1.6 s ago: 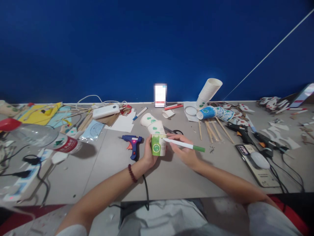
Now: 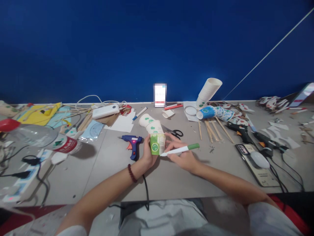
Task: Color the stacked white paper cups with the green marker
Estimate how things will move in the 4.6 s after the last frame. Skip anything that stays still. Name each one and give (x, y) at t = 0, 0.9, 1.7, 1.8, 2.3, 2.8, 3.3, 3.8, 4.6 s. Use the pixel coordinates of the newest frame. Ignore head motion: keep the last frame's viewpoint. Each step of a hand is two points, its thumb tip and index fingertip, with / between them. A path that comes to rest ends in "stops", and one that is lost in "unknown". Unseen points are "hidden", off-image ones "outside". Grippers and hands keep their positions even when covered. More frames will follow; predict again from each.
white marker with green cap: (180, 150) (185, 143) stops
right hand: (168, 154)/(165, 155) (171, 142)/(170, 141) (170, 146)/(169, 146) (170, 145)/(169, 145) (171, 145)/(169, 143) (171, 142)/(170, 141) (171, 142)/(169, 141) (172, 143)/(171, 142) (171, 144)/(171, 144)

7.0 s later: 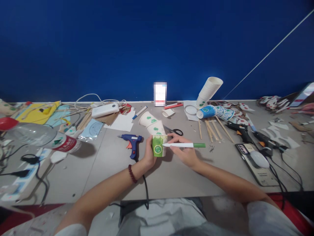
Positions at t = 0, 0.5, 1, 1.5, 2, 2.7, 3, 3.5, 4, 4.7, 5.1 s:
right hand: (170, 145)/(169, 146) (170, 143)/(169, 142) (171, 142)/(169, 140) (170, 143)/(169, 143) (172, 140)/(171, 140) (173, 139)/(172, 138) (172, 139)/(171, 138) (171, 140)/(169, 138) (170, 142)/(169, 140) stops

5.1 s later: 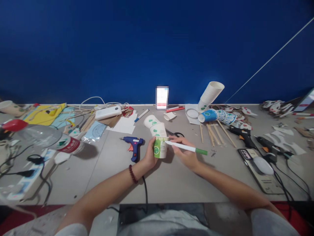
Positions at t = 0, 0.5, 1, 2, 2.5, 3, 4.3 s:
white marker with green cap: (186, 147) (186, 149) (185, 150) (185, 152) (184, 154) (181, 155) (186, 148)
right hand: (172, 145)/(171, 144) (171, 148)/(170, 147) (171, 148)/(170, 147) (169, 152)/(169, 152) (170, 154)/(168, 156) (170, 158)/(167, 159) (173, 145)/(171, 144)

